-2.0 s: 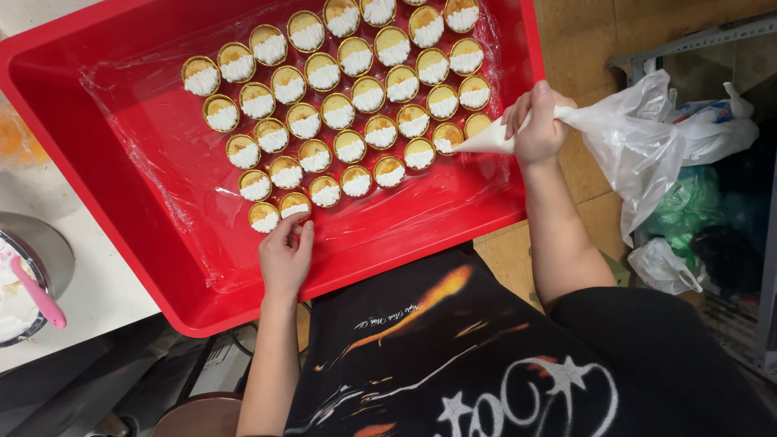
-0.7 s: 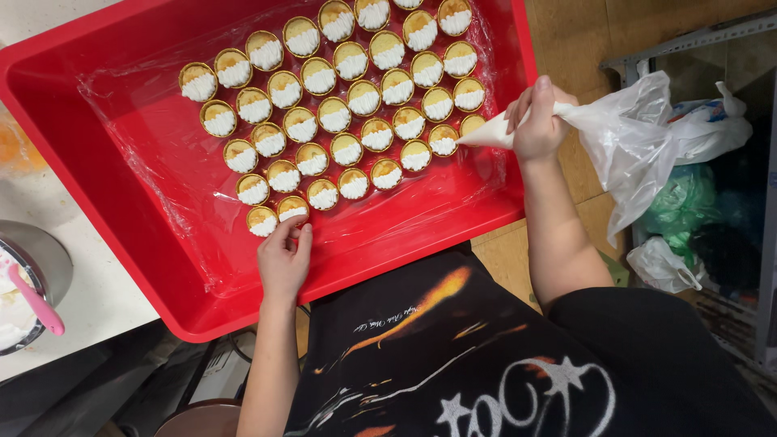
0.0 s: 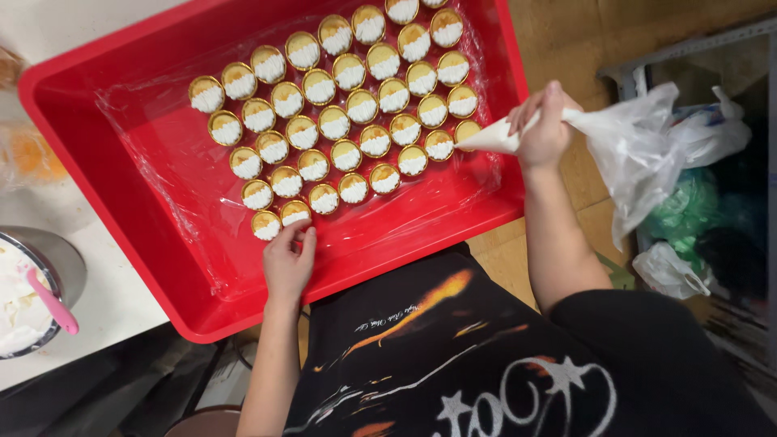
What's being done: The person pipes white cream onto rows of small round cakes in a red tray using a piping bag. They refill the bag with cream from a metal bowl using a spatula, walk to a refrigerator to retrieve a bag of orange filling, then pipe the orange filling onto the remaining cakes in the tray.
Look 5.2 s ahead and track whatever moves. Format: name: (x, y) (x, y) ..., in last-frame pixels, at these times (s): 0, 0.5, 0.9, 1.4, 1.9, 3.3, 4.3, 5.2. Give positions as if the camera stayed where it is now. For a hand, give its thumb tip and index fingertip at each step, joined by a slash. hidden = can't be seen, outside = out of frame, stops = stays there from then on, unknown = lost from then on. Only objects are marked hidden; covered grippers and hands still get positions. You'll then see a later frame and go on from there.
clear plastic piping bag: (577, 120) (540, 246) (520, 276) (624, 140) (602, 97) (591, 84) (596, 73) (591, 76)
left hand: (313, 235)/(308, 227) (457, 228)/(483, 230) (451, 247)/(469, 243) (503, 220)/(502, 209) (453, 178)/(447, 167) (439, 164)/(436, 157) stops
right hand: (552, 96)/(533, 125) (554, 223)/(516, 230) (536, 251)/(490, 261) (626, 107)/(596, 145) (576, 71)/(558, 111) (559, 59)/(549, 102) (561, 47)/(547, 91) (549, 52)/(547, 91)

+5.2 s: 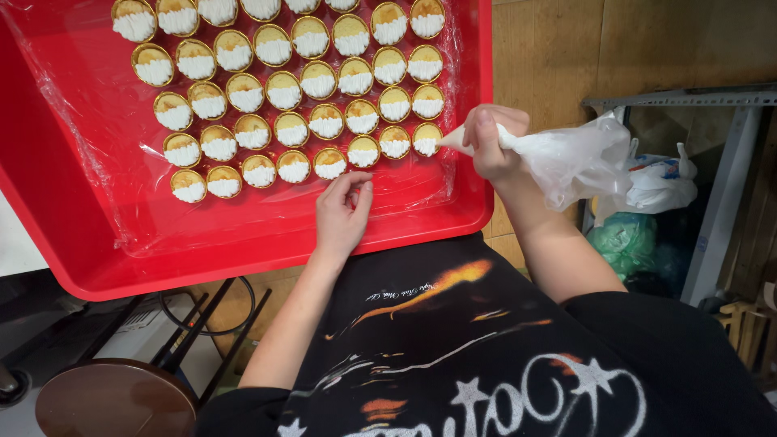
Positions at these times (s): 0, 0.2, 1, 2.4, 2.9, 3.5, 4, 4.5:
clear plastic piping bag: (520, 143) (517, 142) (519, 135) outside outside outside outside outside
left hand: (369, 184)/(368, 176) (369, 184)/(368, 176) (373, 186)/(372, 177) outside outside outside outside outside
right hand: (483, 111)/(480, 145) (485, 111)/(482, 145) (483, 101)/(474, 132) outside outside outside outside outside

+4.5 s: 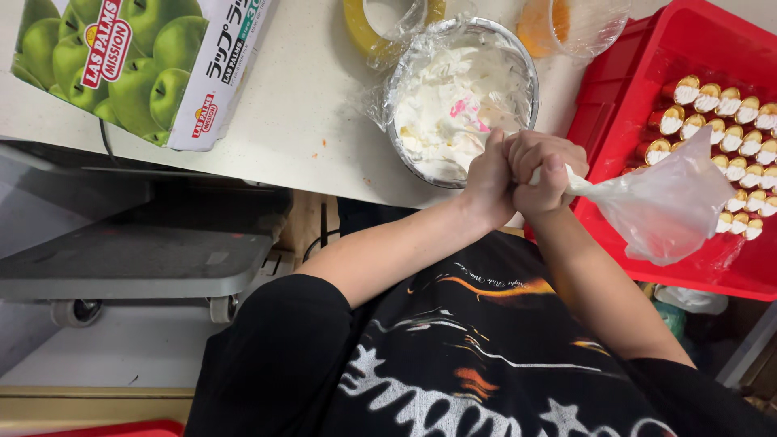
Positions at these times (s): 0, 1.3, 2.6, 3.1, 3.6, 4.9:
clear plastic piping bag: (580, 187) (624, 135) (762, 102) outside outside (636, 108)
left hand: (496, 130)/(527, 140) (551, 118)/(555, 115) (647, 155)/(667, 91) (750, 162)/(749, 144) (636, 160)/(602, 153) (406, 169)/(404, 156)
right hand: (551, 156)/(531, 178) (600, 101)/(571, 135) (763, 110)/(682, 79) outside outside (619, 84)/(569, 114)

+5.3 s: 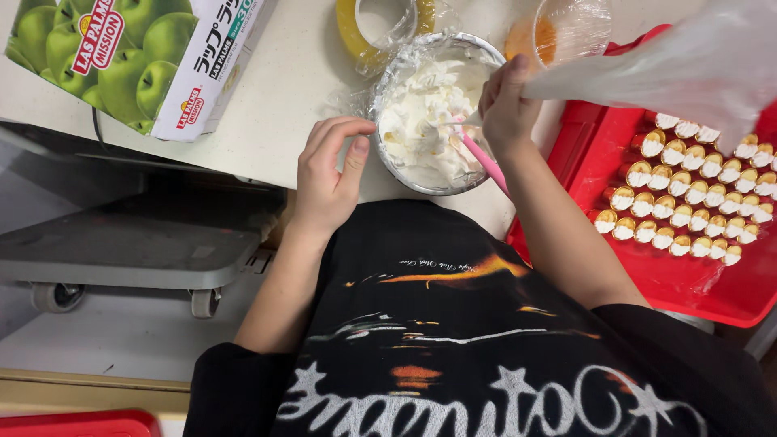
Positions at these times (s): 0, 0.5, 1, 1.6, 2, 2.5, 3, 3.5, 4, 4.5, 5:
clear plastic piping bag: (559, 83) (596, 141) (620, 230) (609, 228) (607, 190) (608, 175) (614, 169) (622, 190) (652, 194) (632, 112) (617, 129)
left hand: (366, 136)/(369, 129) (487, 168)/(509, 172) (495, 154)/(520, 167) (507, 171)/(504, 175) (496, 164)/(490, 172) (482, 149)/(487, 161) (482, 148)/(475, 161) (490, 145)/(492, 166) (534, 208)/(543, 220) (521, 175)/(508, 162) (496, 174)/(489, 166)
right hand: (525, 61)/(501, 94) (566, 123)/(511, 134) (592, 206)/(559, 195) (646, 203)/(600, 240) (637, 150)/(603, 199) (647, 127)/(611, 187) (690, 124)/(637, 190) (661, 162)/(625, 201) (620, 168)/(592, 178) (627, 99)/(591, 122) (662, 103)/(632, 127)

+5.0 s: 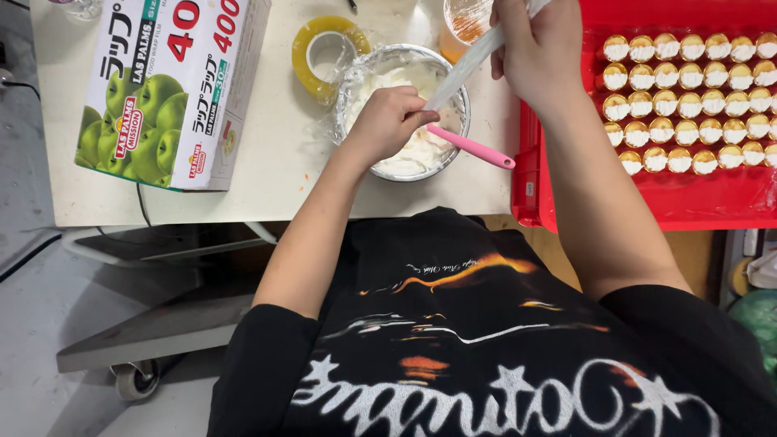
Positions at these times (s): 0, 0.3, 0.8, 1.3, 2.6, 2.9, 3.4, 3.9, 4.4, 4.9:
clear plastic piping bag: (500, 32) (485, 26) (497, 23) (576, 35) (714, 191) (758, 217) outside (665, 166) (615, 119) (629, 142)
pink spatula: (464, 143) (464, 143) (464, 143) (464, 143) (464, 143) (464, 143) (467, 163) (432, 143) (399, 152) (416, 166)
left hand: (435, 119)/(429, 117) (428, 113)/(427, 108) (434, 116)/(424, 116) (402, 135)/(394, 105) (503, 189)/(508, 199) (472, 144)/(492, 151) (464, 175)/(475, 180) (414, 186)/(427, 193) (382, 205)/(389, 203) (404, 222)/(401, 188)
right hand: outside/(502, 20) outside/(493, 5) outside/(496, 9) (529, 40)/(520, 65) (703, 175)/(680, 166) (745, 204)/(724, 194) outside/(763, 201) (627, 155)/(614, 142) (597, 108)/(583, 102) (605, 129)/(594, 123)

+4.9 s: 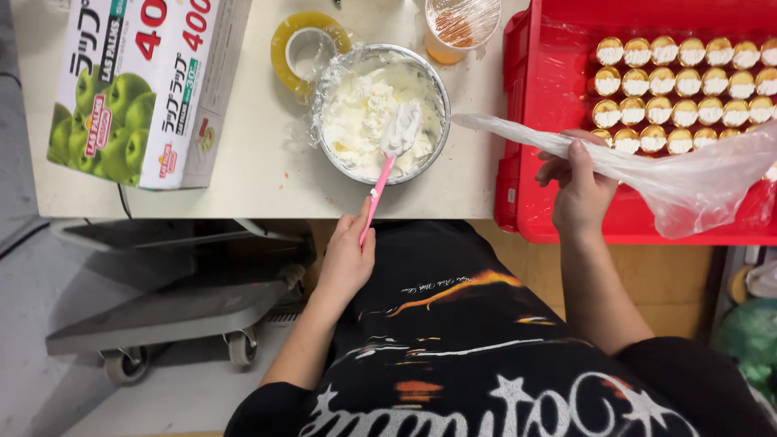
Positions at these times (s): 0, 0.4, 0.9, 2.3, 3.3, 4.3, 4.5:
clear plastic piping bag: (601, 159) (678, 198) (703, 208) (692, 221) outside (644, 168) (653, 185)
pink spatula: (385, 174) (402, 190) (416, 222) (418, 215) (521, 179) (356, 191) (358, 194)
left hand: (372, 231)/(370, 196) (405, 247)/(395, 214) (424, 278)/(408, 249) (428, 257)/(435, 245) (506, 246)/(492, 221) (349, 254)/(338, 228) (358, 256)/(345, 232)
right hand: (577, 144)/(567, 137) (638, 181)/(626, 171) (656, 196)/(640, 188) (646, 215)/(630, 206) (766, 229)/(750, 216) (626, 154)/(609, 149) (634, 171)/(618, 163)

